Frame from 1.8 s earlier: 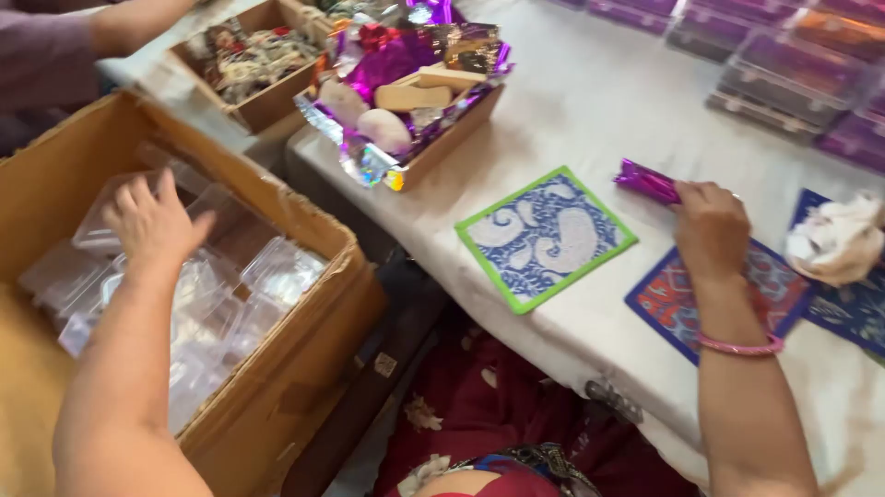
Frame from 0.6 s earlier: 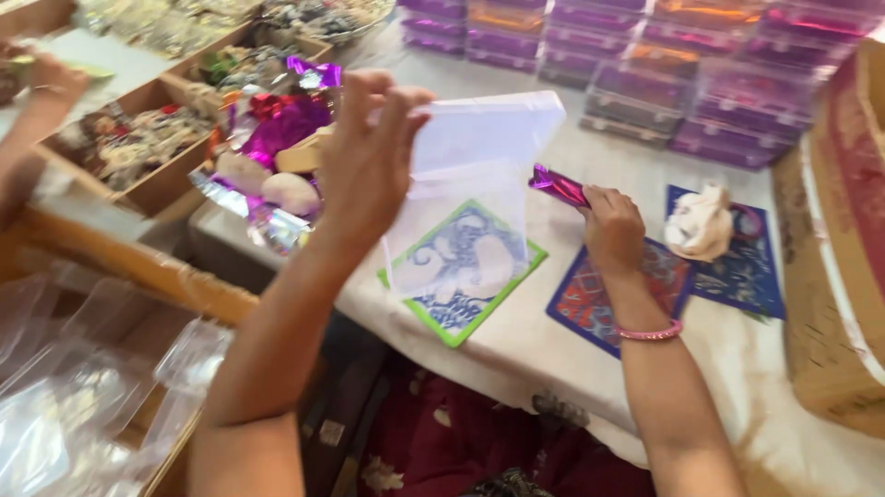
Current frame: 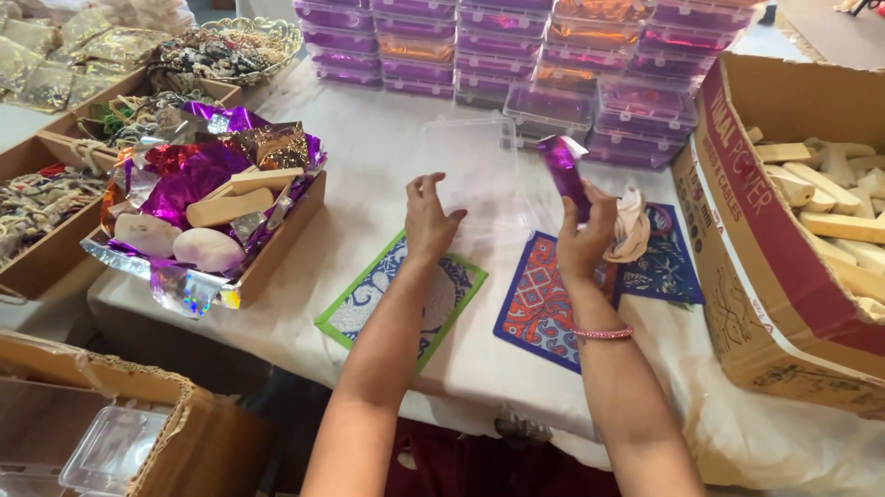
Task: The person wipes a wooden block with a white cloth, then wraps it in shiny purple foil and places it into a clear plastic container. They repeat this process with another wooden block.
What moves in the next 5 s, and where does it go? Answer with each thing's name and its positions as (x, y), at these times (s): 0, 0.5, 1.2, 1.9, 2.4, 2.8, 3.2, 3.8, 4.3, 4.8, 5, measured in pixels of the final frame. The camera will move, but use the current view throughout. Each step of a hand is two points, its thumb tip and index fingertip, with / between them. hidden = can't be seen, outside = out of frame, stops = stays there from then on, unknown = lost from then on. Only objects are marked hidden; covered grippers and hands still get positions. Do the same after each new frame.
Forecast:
clear plastic hinged container: (473, 186) (511, 195) (506, 205) (508, 198) (514, 156) (538, 140) stops
purple foil-wrapped block: (566, 177) (492, 217) (496, 229) (501, 220) (513, 178) (531, 163) stops
pale wooden block: hidden hidden hidden hidden hidden hidden hidden hidden outside outside (880, 208)
left hand: (465, 211)/(440, 175) (507, 243)/(450, 163) (492, 225)/(483, 216) (454, 185)/(445, 167) (464, 187)/(474, 188) (473, 189)/(483, 198) (479, 197)/(485, 205) (485, 199)/(489, 210) (490, 203)/(492, 215) stops
right hand: (565, 196)/(583, 183) (511, 229)/(506, 209) (509, 224)/(518, 221) (491, 256)/(504, 248) (509, 208)/(517, 206) (521, 191)/(531, 183) (781, 121)/(812, 127) (845, 262)/(844, 256) outside (845, 285)/(837, 257) (850, 227)/(860, 213)

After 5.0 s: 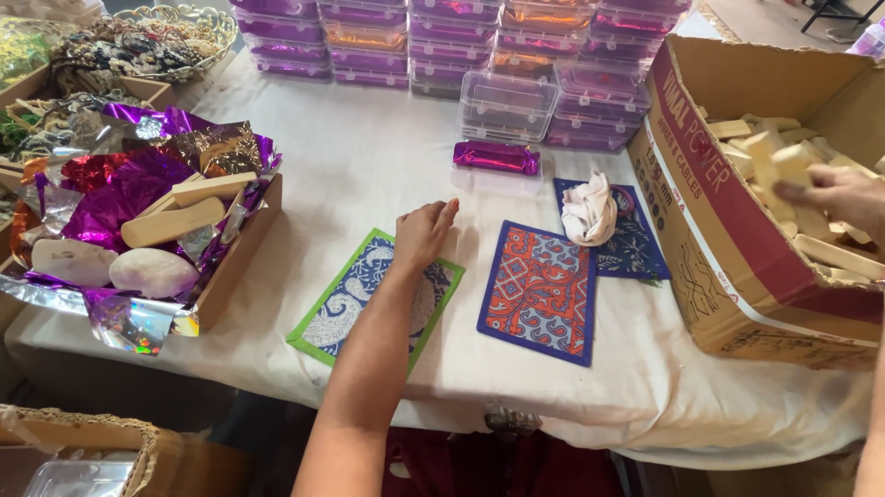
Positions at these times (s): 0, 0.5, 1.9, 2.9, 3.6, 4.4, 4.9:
white cloth: (588, 210) (588, 210) (431, 206) (477, 189) (469, 185) (488, 169) (524, 175)
pale wooden block: (767, 163) (551, 133) (435, 178) hidden hidden (471, 221) (494, 221)
pale wooden block: (798, 182) (581, 152) hidden (488, 257) stops
left hand: (454, 203)/(453, 213) (480, 226)/(478, 203) (428, 181)/(460, 180) (466, 192)/(476, 184) (469, 190)/(479, 183) (470, 193)/(478, 186) (505, 216)/(507, 195)
right hand: (777, 202)/(783, 188) (589, 177)/(620, 151) (443, 245)/(436, 229) (489, 207)/(489, 189) (458, 226)/(470, 211) (487, 202)/(488, 187) (518, 187)/(514, 178)

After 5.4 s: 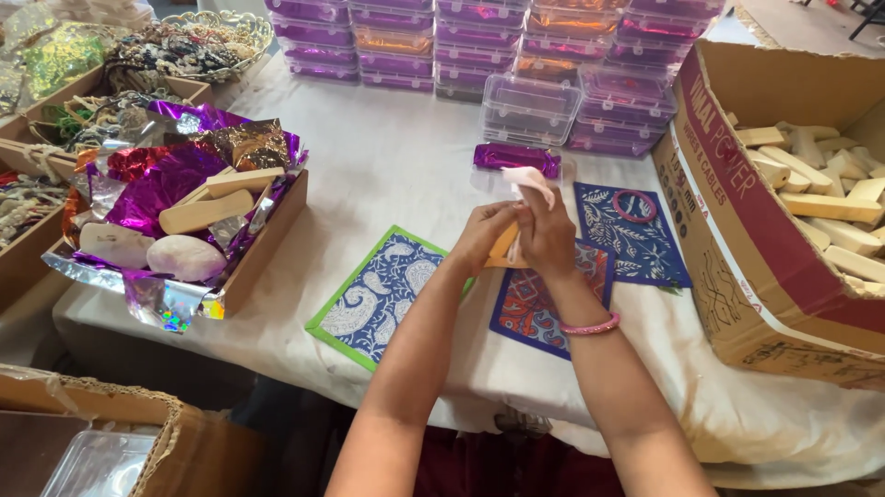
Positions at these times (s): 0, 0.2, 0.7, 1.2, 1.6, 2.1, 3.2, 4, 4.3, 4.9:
white cloth: (530, 185) (535, 191) (536, 220) (529, 198) (491, 215) (469, 221) (546, 202) (516, 229) (563, 200) (527, 193)
pale wooden block: (505, 240) (496, 211) (510, 240) (501, 237) (500, 199) (497, 192) (439, 226) stops
pale wooden block: (509, 262) (509, 262) (509, 262) (509, 262) hidden hidden (513, 194) (499, 206) (525, 227) (502, 237)
left hand: (515, 210)/(528, 206) (497, 195)/(505, 188) (525, 221)/(533, 209) (505, 204)/(516, 189) (488, 197)/(498, 180) (488, 192)/(499, 175) (519, 211)/(498, 199) (506, 200)/(510, 186) (533, 219)/(540, 213) (501, 203)/(517, 206)
right hand: (515, 205)/(520, 189) (535, 193)/(542, 189) (547, 193)/(553, 188) (511, 206)/(512, 184) (486, 221)/(484, 201) (474, 229)/(478, 202) (542, 193)/(550, 187) (510, 216)/(512, 218) (552, 191)/(567, 191) (511, 206)/(520, 185)

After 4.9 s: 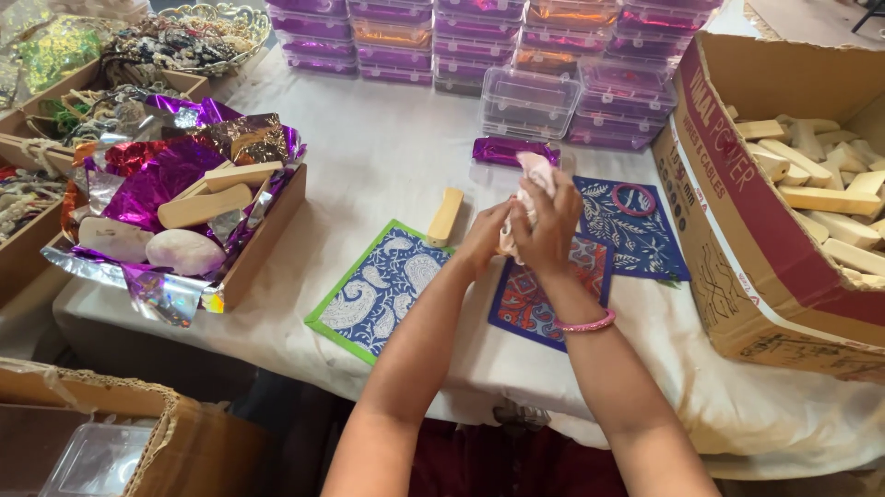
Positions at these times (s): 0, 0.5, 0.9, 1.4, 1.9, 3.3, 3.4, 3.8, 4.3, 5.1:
white cloth: (532, 186) (590, 190) (512, 195) (538, 203) (529, 195) (469, 244) (502, 210) (500, 216) (491, 221) (542, 204)
pale wooden block: (509, 232) (527, 227) (497, 223) (509, 238) (505, 238) (485, 202) (489, 233) (502, 212) (507, 200) (510, 233)
left hand: (505, 197)/(521, 200) (526, 208)/(534, 211) (494, 197)/(503, 191) (512, 206)/(520, 206) (507, 207)/(523, 203) (479, 191)/(485, 176) (495, 200)/(500, 186) (498, 195)/(511, 197) (493, 197)/(511, 205) (512, 211)/(522, 208)
right hand: (516, 200)/(526, 178) (602, 177)/(613, 165) (492, 209)/(496, 198) (543, 191)/(546, 191) (505, 199)/(523, 193) (461, 249)/(463, 231) (490, 222)/(492, 208) (492, 220)/(494, 209) (476, 229)/(479, 215) (531, 195)/(534, 189)

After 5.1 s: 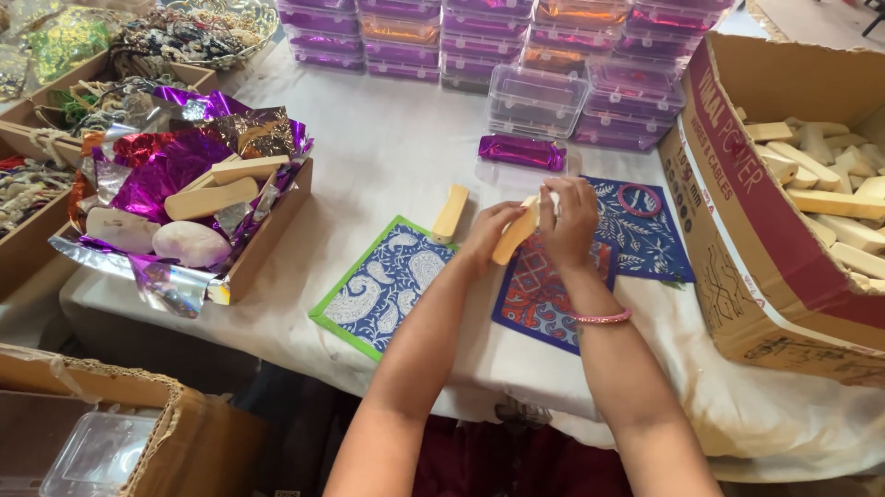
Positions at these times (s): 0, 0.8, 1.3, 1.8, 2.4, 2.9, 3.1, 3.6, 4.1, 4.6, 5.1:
white cloth: (550, 202) (526, 210) (522, 213) (528, 209) (544, 200) (563, 201) (507, 204) (559, 198) (514, 199) (523, 199) (514, 202)
pale wooden block: (517, 231) (505, 221) (505, 216) (509, 219) (508, 217) (519, 224) (497, 215) (516, 217) (500, 237) stops
left hand: (519, 209)/(528, 206) (508, 202)/(515, 197) (503, 199)/(511, 189) (506, 199)/(514, 194) (506, 199)/(516, 188) (526, 214)/(529, 197) (499, 198)/(500, 181) (523, 210)/(526, 193) (504, 205)/(515, 197) stops
right hand: (539, 193)/(542, 187) (515, 203)/(522, 193) (511, 210)/(516, 199) (520, 205)/(522, 197) (519, 201)/(528, 192) (552, 184)/(558, 180) (500, 214)/(513, 190) (561, 182)/(565, 175) (500, 211)/(509, 188) (508, 204)/(519, 184) (503, 211)/(507, 188)

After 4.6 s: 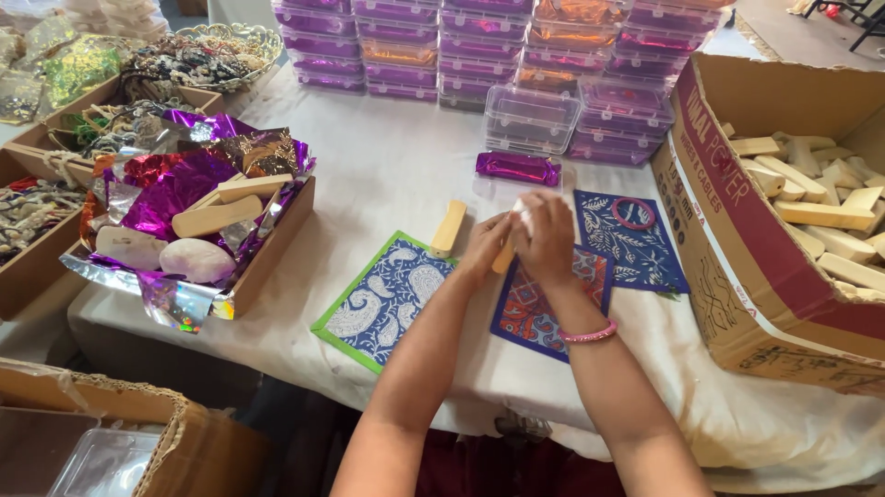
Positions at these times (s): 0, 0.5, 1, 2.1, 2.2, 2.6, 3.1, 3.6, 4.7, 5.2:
white cloth: (524, 211) (515, 214) (506, 220) (482, 229) (494, 221) (489, 231) (540, 218) (531, 199) (491, 208) (464, 231)
pale wooden block: (506, 248) (503, 249) (496, 252) (508, 214) (495, 253) (502, 217) (509, 236) (512, 245) (494, 251) (511, 212)
left hand: (508, 218)/(516, 214) (504, 219)/(513, 212) (500, 220)/(508, 212) (493, 225)/(503, 219) (498, 223)/(506, 216) (493, 210)/(504, 214) (512, 216)/(514, 207) (522, 221)/(524, 213) (495, 215)/(511, 213) (487, 215)/(502, 208)
right hand: (510, 217)/(519, 197) (505, 224)/(508, 201) (497, 229)/(497, 210) (480, 240)/(477, 219) (489, 235)/(485, 214) (491, 234)/(489, 218) (559, 196)/(557, 190) (533, 199)/(535, 189) (486, 228)/(486, 206) (470, 245)/(467, 227)

